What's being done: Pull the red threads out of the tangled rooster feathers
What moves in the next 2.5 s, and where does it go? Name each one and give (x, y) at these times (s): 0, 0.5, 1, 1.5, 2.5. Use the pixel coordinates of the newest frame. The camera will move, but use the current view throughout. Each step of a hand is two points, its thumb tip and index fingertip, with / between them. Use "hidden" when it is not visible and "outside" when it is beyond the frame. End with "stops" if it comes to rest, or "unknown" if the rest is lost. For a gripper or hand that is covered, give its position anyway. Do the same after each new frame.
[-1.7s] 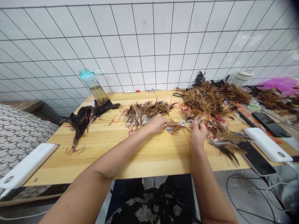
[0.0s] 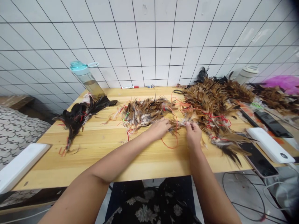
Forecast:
small brown feather tuft: (178, 125) (172, 123) (145, 121) (144, 123) (144, 123)
long red-orange thread: (172, 142) (169, 142) (173, 129) stops
left hand: (169, 129)/(170, 129) (158, 123)/(158, 124) (145, 120)/(142, 124) (145, 123)/(143, 123) (145, 122)/(145, 123)
right hand: (187, 122)/(185, 124) (181, 122)/(180, 125) (148, 122)/(150, 126) (146, 125)/(147, 130) (148, 127)/(146, 128)

